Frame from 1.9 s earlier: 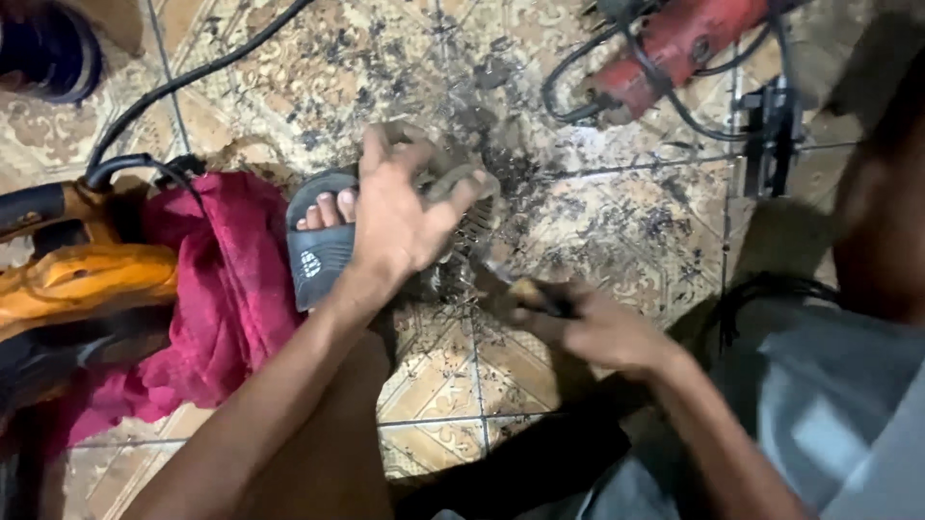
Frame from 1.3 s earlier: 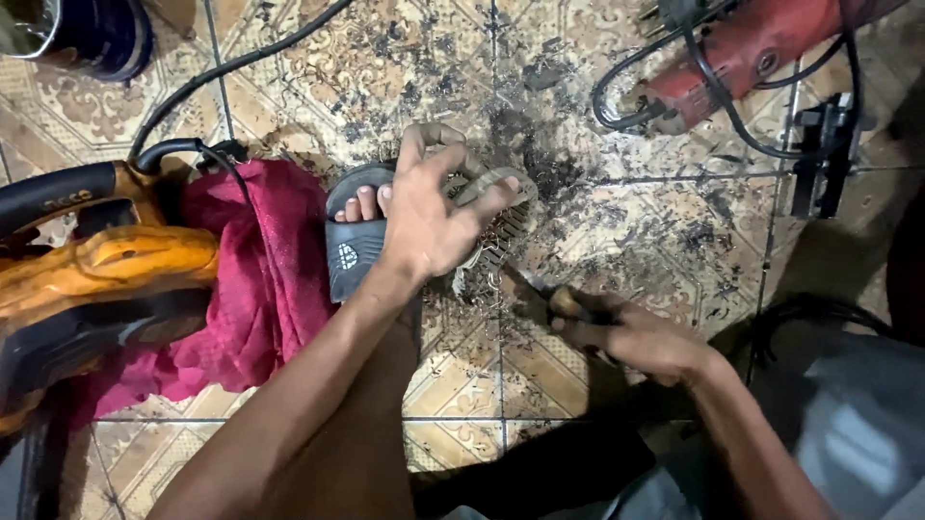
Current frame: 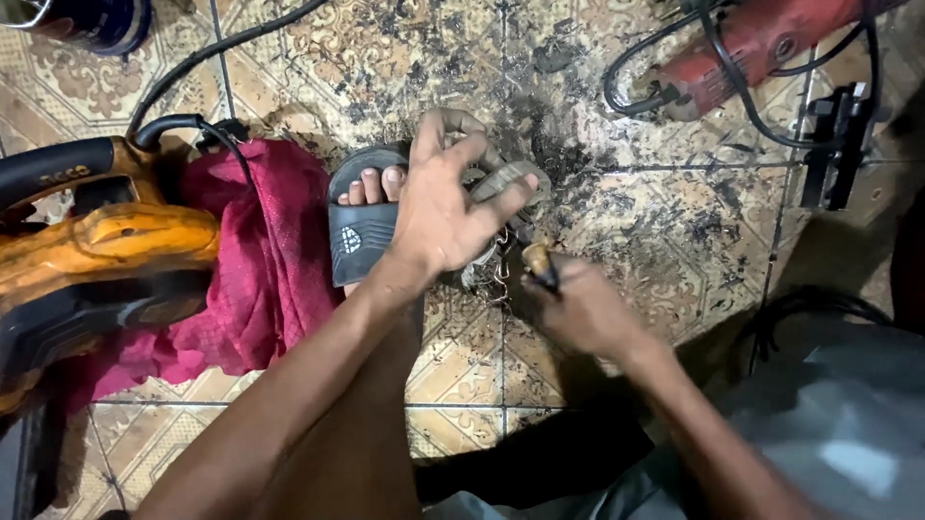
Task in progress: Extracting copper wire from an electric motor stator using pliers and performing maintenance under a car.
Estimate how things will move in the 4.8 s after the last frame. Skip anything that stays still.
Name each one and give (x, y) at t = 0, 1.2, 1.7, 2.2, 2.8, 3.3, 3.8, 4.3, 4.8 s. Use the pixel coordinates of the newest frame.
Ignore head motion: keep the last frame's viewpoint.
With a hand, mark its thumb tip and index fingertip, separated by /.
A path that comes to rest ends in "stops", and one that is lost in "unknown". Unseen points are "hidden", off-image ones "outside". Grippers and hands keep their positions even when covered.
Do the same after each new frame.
metal motor stator with copper windings: (488, 217) (494, 218) hidden hidden (495, 237) (497, 241) (485, 232) stops
pliers with black and yellow handles: (535, 261) (540, 260) hidden hidden (548, 302) (545, 282) (521, 268) (546, 301) (562, 291)
right hand: (531, 299)/(541, 307) (530, 291)/(527, 315) outside outside (544, 295)/(516, 300) (534, 281)/(517, 298) (536, 289)/(538, 267) (551, 354)/(572, 314) (550, 332)/(566, 324)

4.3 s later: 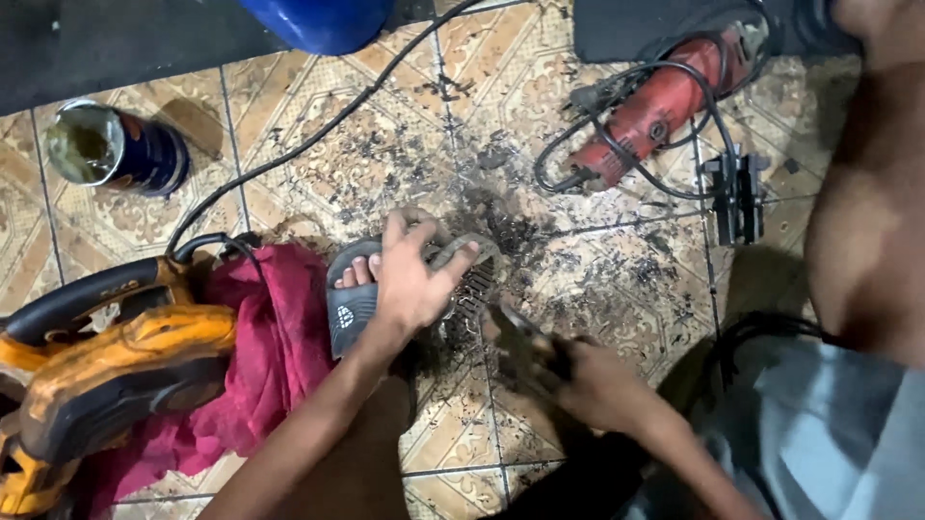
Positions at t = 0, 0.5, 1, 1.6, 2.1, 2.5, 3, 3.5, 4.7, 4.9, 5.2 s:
pliers with black and yellow handles: (520, 342) (531, 331) (524, 334) (516, 321) (544, 345) (522, 337) (527, 332) (522, 342) (518, 347) (518, 345) (507, 349)
left hand: (474, 250)/(450, 251) (472, 245)/(451, 252) (469, 244)/(451, 251) (471, 242)/(450, 250) (438, 236)/(421, 245) (439, 240)/(424, 245) (448, 243)/(431, 247) (476, 244)/(450, 243) (457, 246)/(437, 250) (457, 245)/(437, 249) (464, 250)/(440, 250)
right hand: (529, 388)/(547, 353) (524, 367)/(540, 361) (528, 378)/(531, 341) (509, 352)/(515, 355) (554, 338)/(561, 360) (528, 321)/(538, 349) (524, 309)/(505, 344) (494, 316)/(500, 326) (536, 318)/(541, 351) (521, 310)/(537, 346) (497, 319)/(503, 357)

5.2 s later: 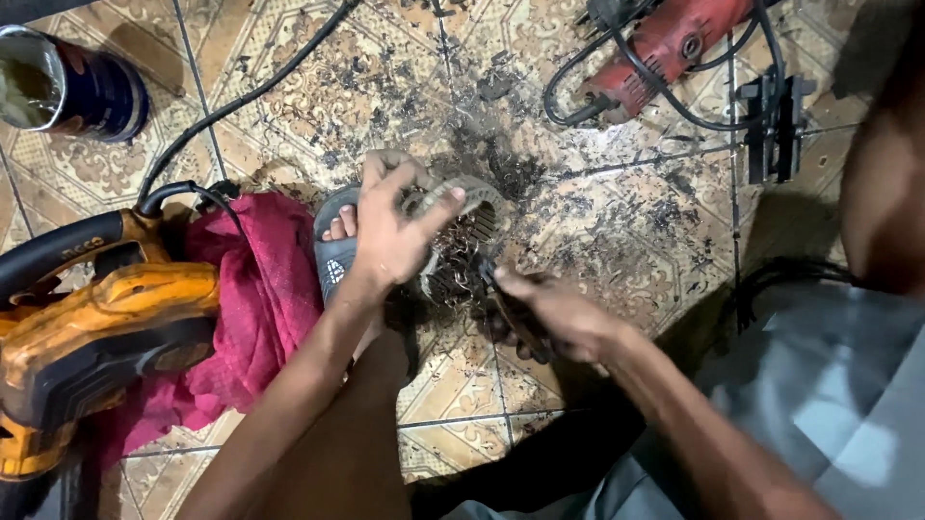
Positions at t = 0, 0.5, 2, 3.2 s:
pliers with black and yellow handles: (510, 303) (511, 304) (524, 315) (496, 263)
left hand: (463, 195)/(436, 194) (462, 191)/(436, 191) (467, 181)/(447, 188) (476, 178)/(451, 183)
right hand: (500, 272)/(505, 312) (469, 280)/(505, 302) (518, 306)/(515, 349) (486, 288)/(504, 306)

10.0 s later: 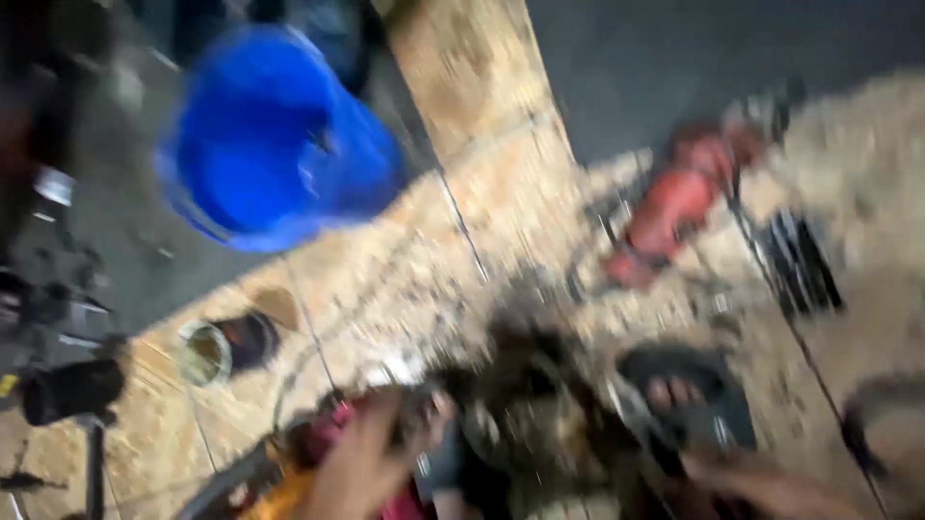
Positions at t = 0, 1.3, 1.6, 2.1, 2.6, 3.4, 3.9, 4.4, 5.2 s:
metal motor stator with copper windings: hidden (507, 361) (507, 350) (518, 306) (527, 294) (527, 298) (519, 308) (517, 281) (503, 295)
pliers with black and yellow handles: (650, 433) (621, 434) (625, 438) (631, 443) (620, 434) (617, 441) (616, 440) (620, 443) (612, 443)
left hand: (439, 389)/(410, 394) (513, 308)/(489, 304) (533, 319)/(501, 330) (501, 292)/(479, 314) (509, 323)/(488, 284) (511, 275)/(514, 231) (534, 270)/(484, 278) (499, 253)/(490, 249) (505, 341)/(478, 261)
right hand: (416, 404)/(469, 412) (626, 447)/(619, 466) (630, 453)/(609, 449) (635, 456)/(627, 458) (628, 453)/(637, 449) (619, 458)/(629, 454) stops

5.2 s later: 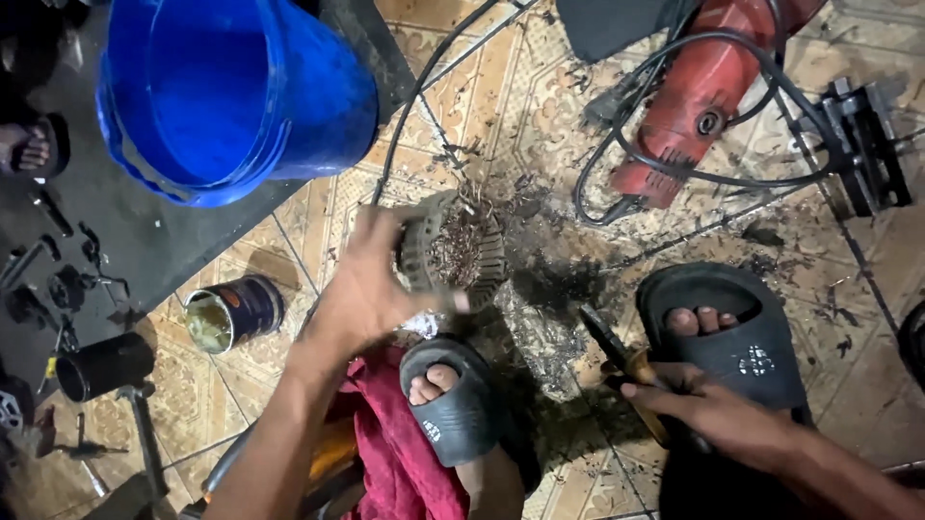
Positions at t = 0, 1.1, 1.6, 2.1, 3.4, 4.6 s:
metal motor stator with copper windings: (454, 251) (484, 290) (479, 292) (478, 303) (468, 322) (472, 297)
pliers with black and yellow handles: (630, 368) (586, 341) (576, 334) (579, 326) (576, 339) (569, 334)
left hand: (468, 307)/(416, 220) (514, 372)/(492, 240) (495, 367)/(469, 227) (497, 371)/(460, 271) (472, 391)/(454, 269) (476, 364)/(450, 239)
right hand: (638, 392)/(657, 378) (570, 357)/(584, 340) (558, 354)/(588, 328) (567, 345)/(600, 308) (573, 355)/(598, 334) (567, 355)/(564, 358)

